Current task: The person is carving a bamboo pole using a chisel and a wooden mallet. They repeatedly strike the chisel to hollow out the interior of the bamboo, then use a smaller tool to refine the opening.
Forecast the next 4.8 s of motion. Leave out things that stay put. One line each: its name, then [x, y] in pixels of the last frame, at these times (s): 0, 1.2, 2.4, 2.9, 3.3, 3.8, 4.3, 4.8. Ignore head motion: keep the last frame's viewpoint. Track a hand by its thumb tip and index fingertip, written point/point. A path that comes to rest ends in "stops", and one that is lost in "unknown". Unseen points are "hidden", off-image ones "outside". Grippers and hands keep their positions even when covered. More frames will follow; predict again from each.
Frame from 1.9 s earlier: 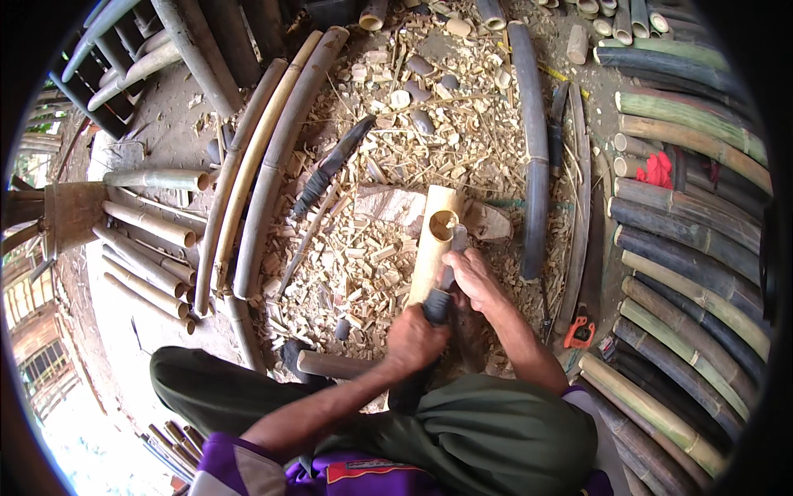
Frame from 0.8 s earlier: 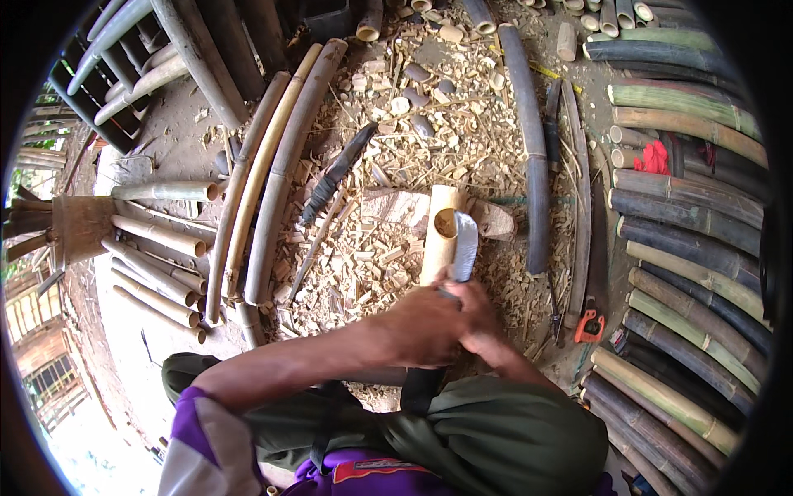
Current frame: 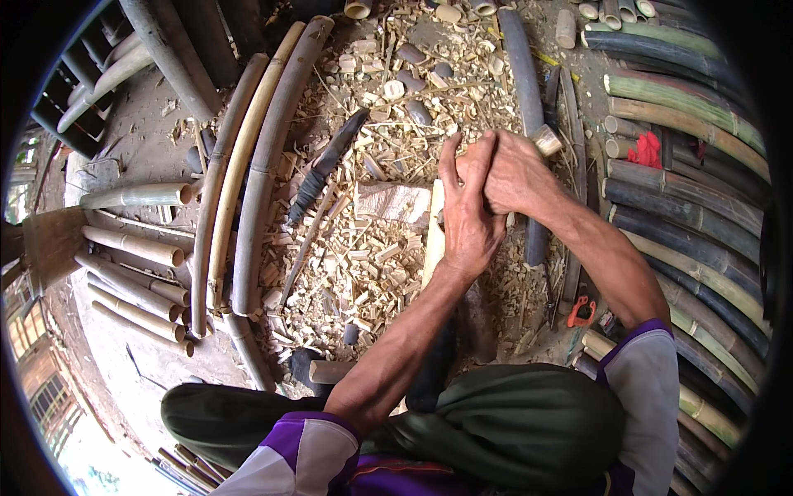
carving knife with black-wrapped handle: [535, 145] [447, 289] [507, 301] stops
dark bamboo pole: [530, 118] [530, 118] [534, 124] [538, 150] [581, 151] [578, 207] [589, 230] [578, 163]
left hand: [498, 200]/[493, 140] [475, 294]/[523, 256] [290, 196]/[259, 170] [547, 199]/[513, 157] [578, 255]/[587, 168] [539, 280]/[583, 235] [549, 285]/[591, 226] [483, 282]/[489, 262]
right hand: [482, 190]/[476, 171] [451, 251]/[436, 258] [520, 220]/[545, 208] [487, 301]/[487, 258] [478, 254]/[485, 211] [471, 235]/[481, 194] [476, 235]/[489, 197] [545, 251]/[557, 242]

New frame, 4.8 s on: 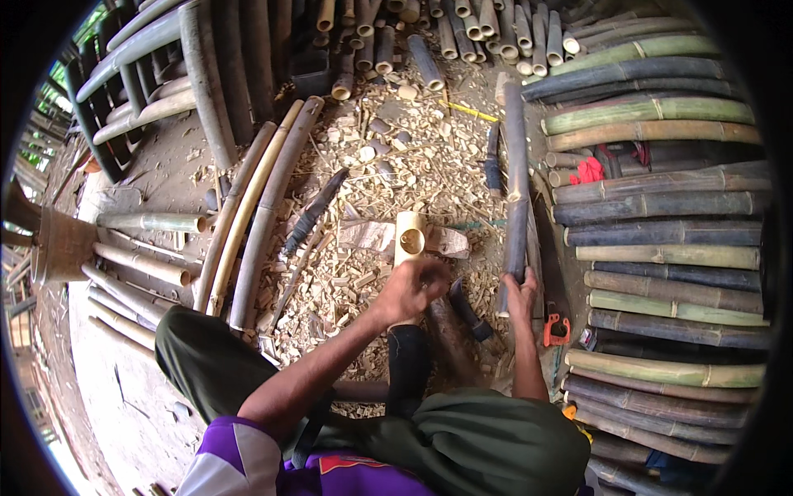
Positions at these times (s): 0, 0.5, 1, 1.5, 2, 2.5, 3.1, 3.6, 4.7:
carving knife with black-wrapped handle: [472, 314] [461, 308] [410, 295] [394, 258] [423, 290] [375, 261] [421, 223] [428, 238] [473, 271]
dark bamboo pole: [517, 192] [508, 207] stops
left hand: [438, 282]/[442, 268] [442, 340]/[444, 328] [393, 341]/[382, 315] [364, 275]/[358, 273] [431, 333]/[401, 323] [361, 288]/[345, 287] [398, 255]/[390, 253] [471, 285]/[497, 251] [471, 286]/[480, 218]
right hand: [502, 272]/[514, 266] [469, 330]/[473, 311] [425, 286]/[416, 288] [408, 260]/[392, 264] [418, 267]/[413, 285] [384, 250]/[378, 259] [416, 247]/[392, 246] [463, 260]/[468, 252] [453, 294]/[447, 261]

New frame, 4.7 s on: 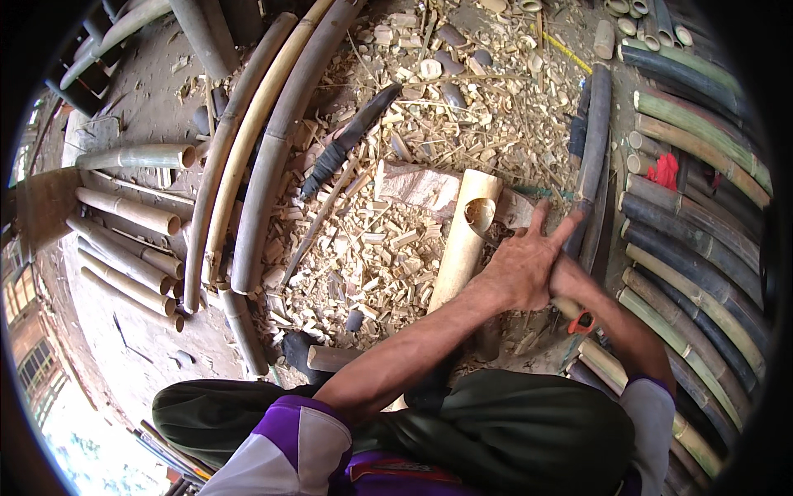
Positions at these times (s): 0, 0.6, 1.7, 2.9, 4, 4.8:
carving knife with black-wrapped handle: [558, 298] [500, 299] [493, 242] [518, 313] [460, 275] [538, 309]
left hand: [537, 288]/[574, 213] [499, 304]/[535, 277] [541, 269]/[557, 212] [460, 216]/[447, 202] [430, 313]/[411, 301] [466, 335]/[467, 311]
right hand: [511, 284]/[511, 236] [477, 275]/[483, 246] [513, 261]/[508, 252] [516, 284]/[520, 278] [455, 245]/[447, 259] [540, 304]/[545, 305]

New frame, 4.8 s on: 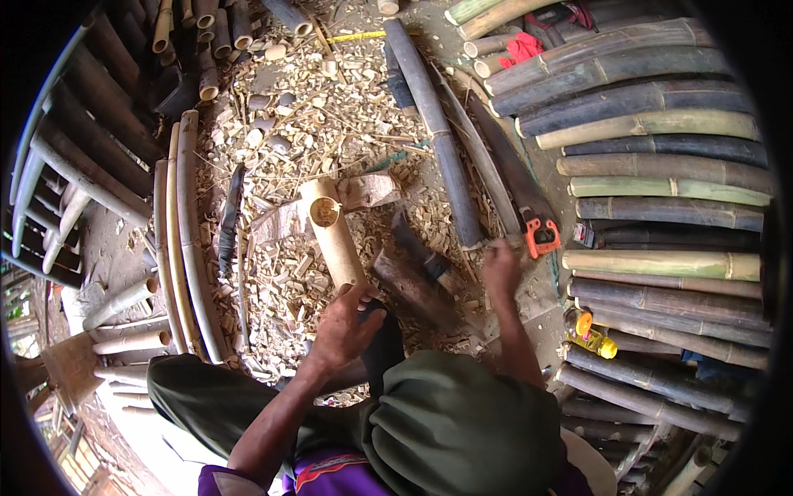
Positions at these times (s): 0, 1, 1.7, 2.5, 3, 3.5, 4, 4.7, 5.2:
wooden mallet: [415, 293] [415, 293] [449, 286] [532, 228] [504, 204] [449, 123] [383, 148] [130, 231] [179, 256]
metal chisel with wooden handle: [496, 244] [437, 256] [386, 218] [382, 219] [391, 156] [376, 155] [278, 177] [278, 206] hidden
left hand: [382, 314]/[375, 293] [450, 275]/[459, 252] [419, 225]/[408, 216] [403, 230]/[404, 210] [419, 171]/[395, 182] [390, 145]/[404, 146] [291, 144]/[297, 153] [254, 185]/[264, 186] [289, 184]/[289, 174]
right hand: [486, 252]/[493, 250] [502, 290]/[506, 268] [451, 319]/[441, 311] [457, 270]/[488, 226] [491, 241]/[509, 210] [450, 184]/[484, 136] [436, 209]/[440, 138] [246, 230]/[152, 170] [257, 234]/[175, 219]

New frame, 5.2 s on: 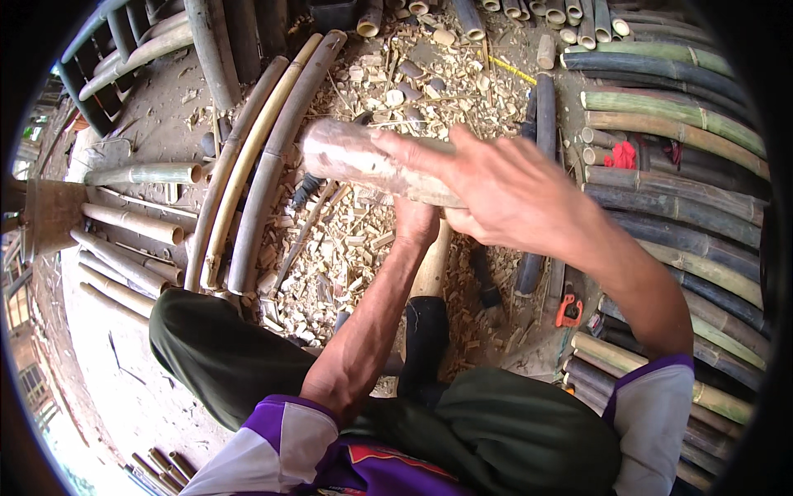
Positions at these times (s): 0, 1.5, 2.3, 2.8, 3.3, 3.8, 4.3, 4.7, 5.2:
dark bamboo pole: [545, 136] [545, 136] [545, 136] [545, 136] [545, 136] [545, 136] [545, 136] [616, 198] [598, 162]
wooden mallet: [382, 164] [384, 186] [407, 110] [432, 159] [480, 280] [528, 222] stops
metal chisel with wooden handle: hidden hidden [419, 179] [389, 209] [369, 230] [504, 207] [577, 224] [576, 240] [576, 240]
left hand: [436, 161]/[427, 151] [426, 183]/[427, 174] [413, 139]/[417, 139] [467, 168]/[457, 152] [365, 196]/[364, 200] [450, 153]/[448, 162] [487, 223]/[478, 211] [481, 240]/[480, 239] [542, 166]/[513, 148]
right hand: [444, 195]/[371, 121] [471, 204]/[371, 152] [496, 183]/[440, 77] [502, 214]/[449, 126] [461, 311]/[492, 289] [506, 244]/[534, 227] [525, 246]/[541, 229] [519, 258]/[542, 249] [470, 265]/[475, 234]

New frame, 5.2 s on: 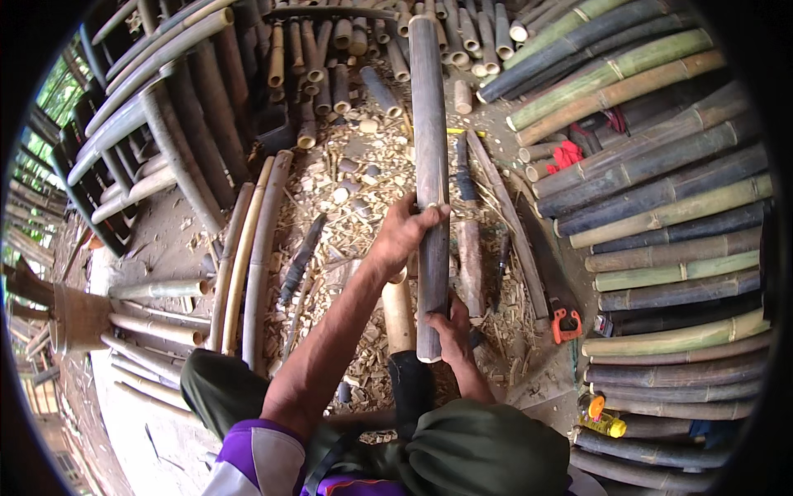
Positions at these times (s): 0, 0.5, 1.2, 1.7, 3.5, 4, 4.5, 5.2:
dark bamboo pole: [432, 192] [432, 180] [461, 222] [465, 204] [536, 244] [485, 211] [482, 185] [485, 211]
metal chisel with wooden handle: [502, 263] [502, 263] [502, 263] [502, 263] [502, 263] [502, 263] [502, 263] [419, 343]
left hand: [442, 211]/[428, 204] [429, 230]/[428, 178] [431, 271]/[442, 216] [420, 273]/[436, 221] [487, 275]/[462, 214] [468, 255]/[451, 214] [456, 251]/[434, 220] [444, 364]/[454, 342]
right hand: [426, 316]/[428, 288] [404, 273]/[407, 251] [405, 281]/[407, 255] [424, 266]/[424, 243] unknown

